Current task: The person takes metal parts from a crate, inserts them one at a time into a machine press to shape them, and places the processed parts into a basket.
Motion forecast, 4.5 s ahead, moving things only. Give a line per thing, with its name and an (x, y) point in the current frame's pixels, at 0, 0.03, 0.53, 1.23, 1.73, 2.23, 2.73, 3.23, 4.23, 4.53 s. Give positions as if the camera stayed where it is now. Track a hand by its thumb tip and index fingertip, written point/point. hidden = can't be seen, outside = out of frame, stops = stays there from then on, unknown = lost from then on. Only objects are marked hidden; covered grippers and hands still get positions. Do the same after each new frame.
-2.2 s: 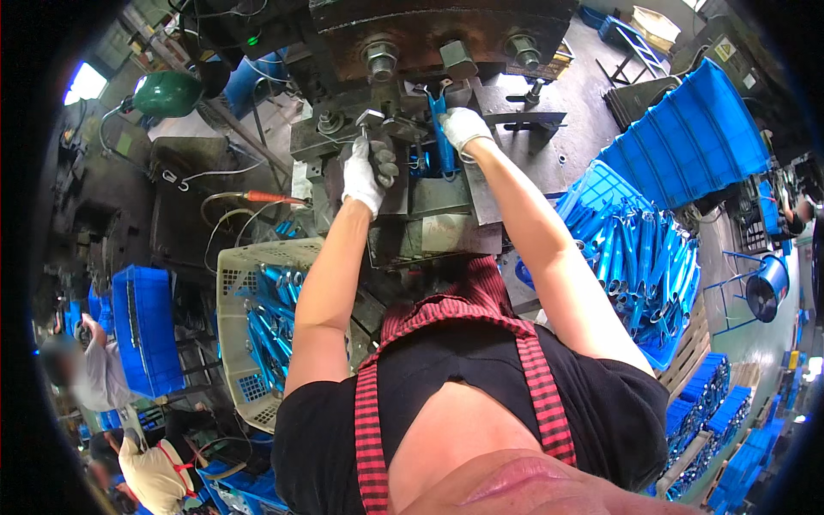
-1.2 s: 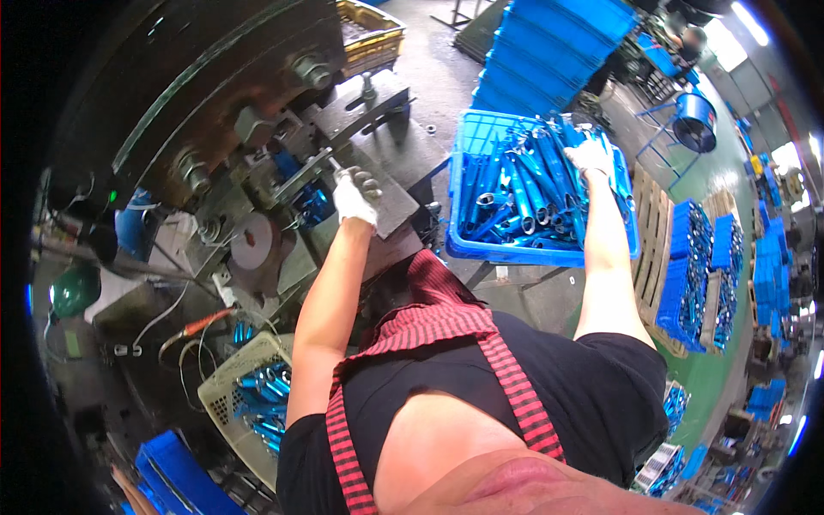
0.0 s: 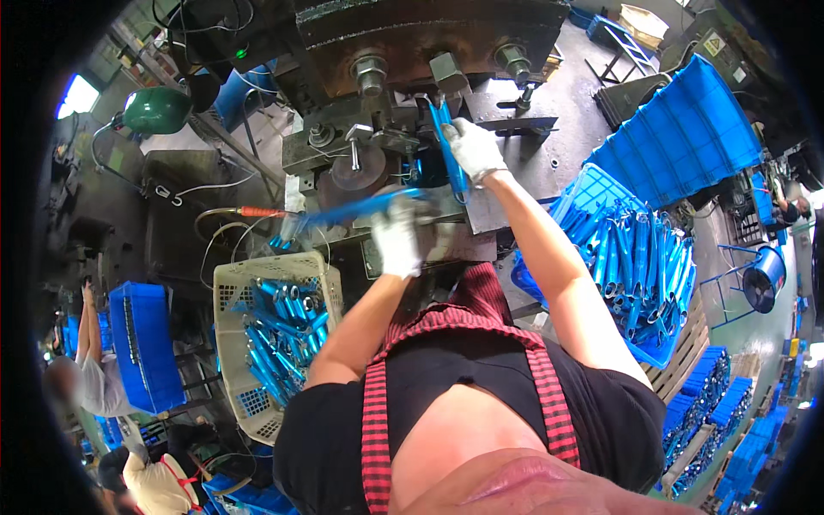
steel swing clamp lever: (359, 134) (359, 134) (357, 130) (435, 134) (420, 139) (428, 135) (348, 135) (348, 135) (428, 139) (427, 139)
blue forked metal tube: (354, 210) (329, 235) hidden hidden hidden hidden hidden hidden hidden hidden
blue forked metal tube: (449, 152) (443, 151) (418, 145) (416, 150) (416, 150) (416, 150) (416, 131) hidden hidden hidden
blue forked metal tube: hidden hidden hidden hidden hidden (638, 217) (476, 168) (428, 146) (415, 147) (415, 147)
left hand: (402, 194)/(398, 189) (375, 202)/(373, 197) (355, 146)/(366, 158) (466, 147)/(466, 155) (456, 150)/(470, 158) (468, 146)/(470, 155) (427, 157)/(413, 153) (334, 186)/(350, 183) (459, 150)/(473, 157) (459, 150)/(472, 158)
right hand: (445, 128)/(451, 131) (441, 125)/(447, 129) (418, 126)/(426, 130) (493, 153)/(495, 152) (652, 261)/(663, 260) (631, 211)/(633, 212) (475, 155)/(478, 149) (426, 128)/(431, 129) (652, 241)/(657, 243) (645, 243)/(656, 243)

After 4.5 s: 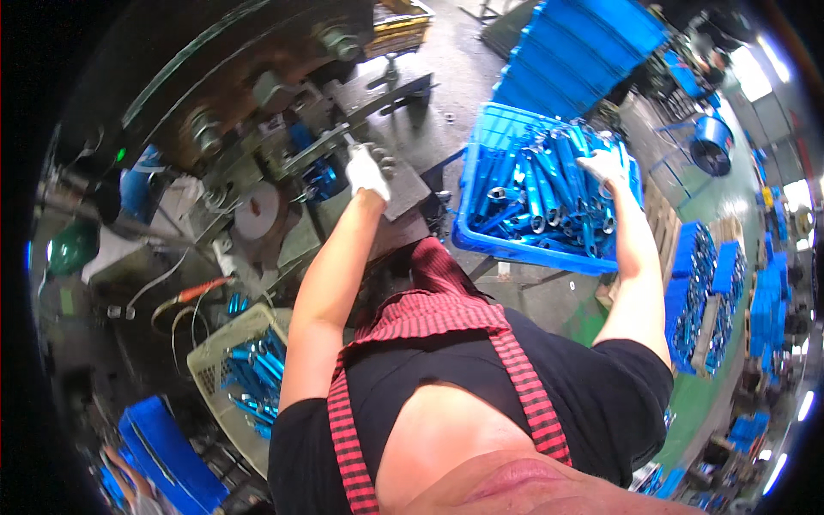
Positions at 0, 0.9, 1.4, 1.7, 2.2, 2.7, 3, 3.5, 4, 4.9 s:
steel swing clamp lever: (322, 145) (234, 186) (234, 186) (247, 169) (318, 147) (336, 137) (315, 149) (251, 174) (251, 174) (287, 124)
blue forked metal tube: (313, 160) (307, 147) (240, 333) hidden hidden hidden hidden hidden hidden hidden
blue forked metal tube: hidden (347, 170) (317, 154) (318, 154) (312, 168) (312, 168) (312, 168) (316, 142) hidden hidden
blue forked metal tube: hidden hidden hidden hidden hidden hidden (550, 131) (377, 154) (319, 156) (313, 134)
left hand: (358, 142)/(373, 145) (329, 161)/(317, 166) (255, 245)/(264, 238) (252, 185)/(268, 187) (356, 139)/(365, 147) (357, 139)/(371, 147) (351, 135)/(365, 143) (336, 155)/(329, 159) (251, 234)/(261, 226) (284, 147)/(303, 160)
right hand: (582, 163)/(594, 158) (357, 142)/(363, 134) (318, 130)/(327, 130) (310, 135)/(321, 133) (460, 116)/(462, 113) (571, 168)/(568, 158) (559, 138)/(547, 121) (379, 129)/(383, 127) (318, 132)/(328, 128) (308, 137)/(317, 135)

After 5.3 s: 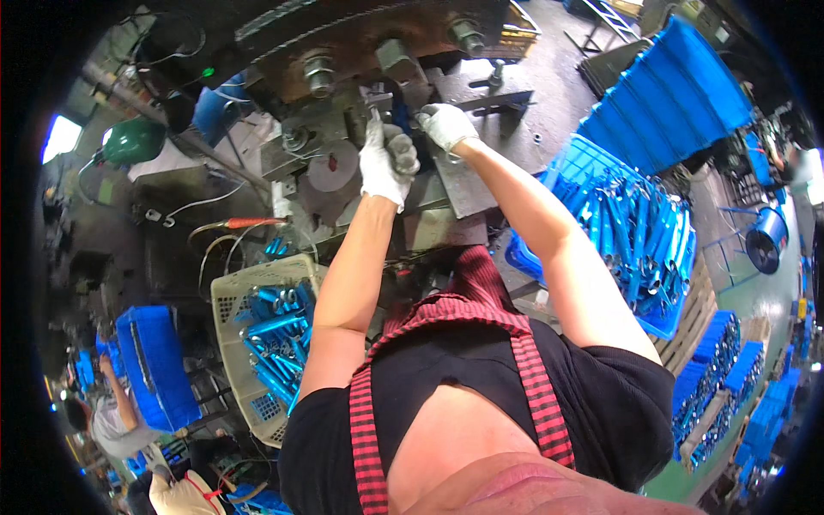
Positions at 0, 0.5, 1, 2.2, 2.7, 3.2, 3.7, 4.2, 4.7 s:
steel swing clamp lever: (376, 102) (395, 129) (398, 118) (320, 135) (358, 105) (376, 101) (400, 127) (405, 130) (310, 142)
blue forked metal tube: hidden hidden hidden (403, 139) (397, 134) (407, 132) (391, 143) (391, 143) (379, 129)
blue forked metal tube: hidden hidden hidden hidden hidden hidden hidden (616, 197) (463, 164)
left hand: (375, 122)/(390, 135) (435, 134)/(444, 139) (432, 131)/(438, 135) (300, 200)/(312, 195) (358, 118)/(374, 135) (376, 112)/(389, 131) (431, 132)/(446, 137) (434, 132)/(451, 141) (403, 146)/(393, 151)
right hand: (420, 118)/(424, 119) (642, 219)/(641, 214) (639, 190)/(640, 183) (398, 113)/(404, 115) (393, 116)/(403, 119) (400, 118)/(408, 119) (597, 197)/(604, 197) (605, 189)/(616, 187) (463, 145)/(467, 139)

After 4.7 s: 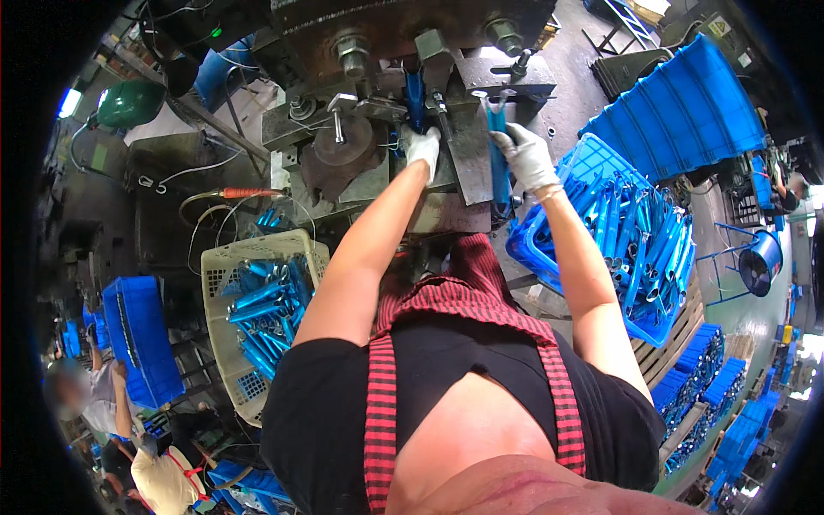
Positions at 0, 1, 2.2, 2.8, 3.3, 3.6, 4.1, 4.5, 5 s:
steel swing clamp lever: (341, 103) (384, 80) (445, 106) (351, 101) (351, 101) (368, 92) (448, 103) stops
blue forked metal tube: (498, 154) (436, 111) (426, 125) (415, 101) (269, 265) hidden hidden hidden hidden
blue forked metal tube: hidden hidden (643, 194) (490, 141) (440, 116) (437, 112) (428, 115) stops
left hand: (436, 124)/(424, 128) (388, 98)/(398, 115) (475, 116)/(489, 129) (441, 123)/(432, 124) (342, 148)/(359, 147) (360, 114)/(375, 123) (477, 111)/(486, 126) stops
right hand: (502, 136)/(506, 131) (434, 88)/(442, 95) (630, 188)/(639, 185) (492, 122)/(499, 116) (439, 85)/(445, 93) (433, 86)/(439, 92) (517, 126)/(518, 126) (609, 217)/(623, 223) (591, 163)/(590, 168)

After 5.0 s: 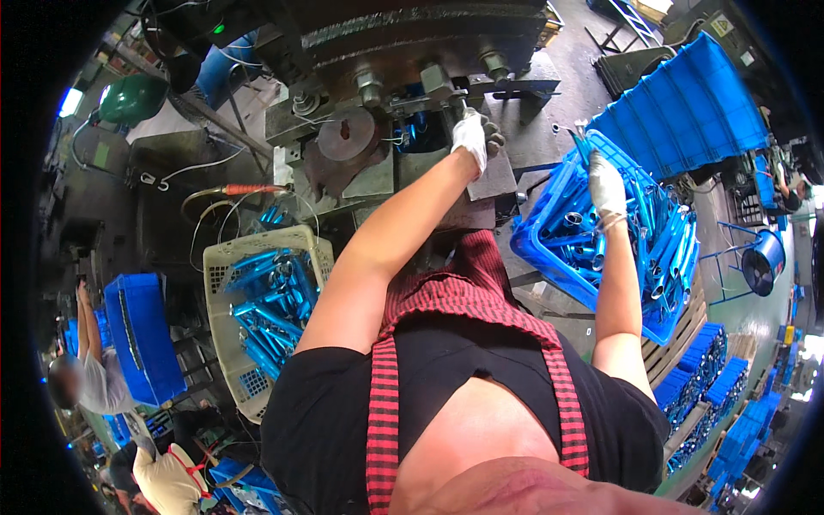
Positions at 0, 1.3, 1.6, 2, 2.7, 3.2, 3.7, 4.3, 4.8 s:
steel swing clamp lever: (431, 100) (345, 100) (418, 72) (429, 103) (427, 101) (342, 102) (342, 102) (342, 102) (412, 103)
blue forked metal tube: (591, 167) (424, 112) (436, 105) (420, 106) (420, 106) (420, 106) (425, 99) hidden hidden
blue forked metal tube: hidden hidden hidden hidden (594, 188) (503, 151) (473, 129) (422, 110) (403, 110)
left hand: (465, 108)/(479, 118) (333, 123)/(348, 128) (417, 90)/(430, 110) (462, 115)/(475, 128) (465, 112)/(484, 124) (422, 116)/(427, 118) (427, 114)/(418, 113) (320, 136)/(344, 139) (459, 107)/(466, 117)
right hand: (586, 153)/(585, 158) (421, 86)/(428, 89) (433, 88)/(440, 91) (588, 182)/(595, 187) (599, 176)/(595, 184) (506, 133)/(509, 131) (463, 104)/(467, 102) (420, 88)/(427, 90) (540, 133)/(543, 131)

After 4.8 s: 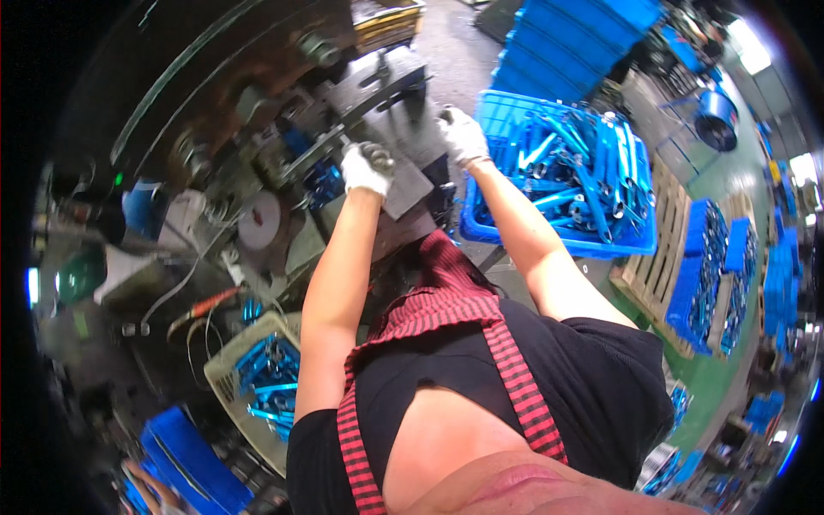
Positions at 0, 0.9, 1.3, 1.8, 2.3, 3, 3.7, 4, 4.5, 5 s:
steel swing clamp lever: (317, 151) (304, 120) (259, 175) (259, 175) (255, 176) (325, 147) (316, 141) (243, 189) (243, 189) (274, 149)
blue forked metal tube: (310, 162) (325, 150) (330, 146) (287, 260) hidden hidden hidden hidden hidden hidden
blue forked metal tube: hidden (561, 111) (412, 145) (319, 157) (312, 154) (314, 162) (314, 162) (314, 156) (275, 310) hidden
blue forked metal tube: hidden hidden hidden hidden hidden hidden hidden (468, 141) (347, 151) (332, 148)
left hand: (359, 134)/(368, 141) (337, 125)/(348, 140) (361, 162)/(351, 162) (323, 221)/(315, 215) (256, 195)/(271, 192) (359, 138)/(377, 147) (340, 130)/(363, 139) (351, 162)/(351, 165) (304, 238)/(301, 233) (286, 159)/(302, 168)
right hand: (446, 121)/(449, 117) (480, 83)/(480, 87) (410, 126)/(413, 121) (329, 123)/(337, 123) (320, 130)/(331, 129) (536, 133)/(540, 137) (516, 136)/(529, 137) (458, 106)/(459, 102) (327, 117)/(336, 120) (324, 127)/(336, 129)

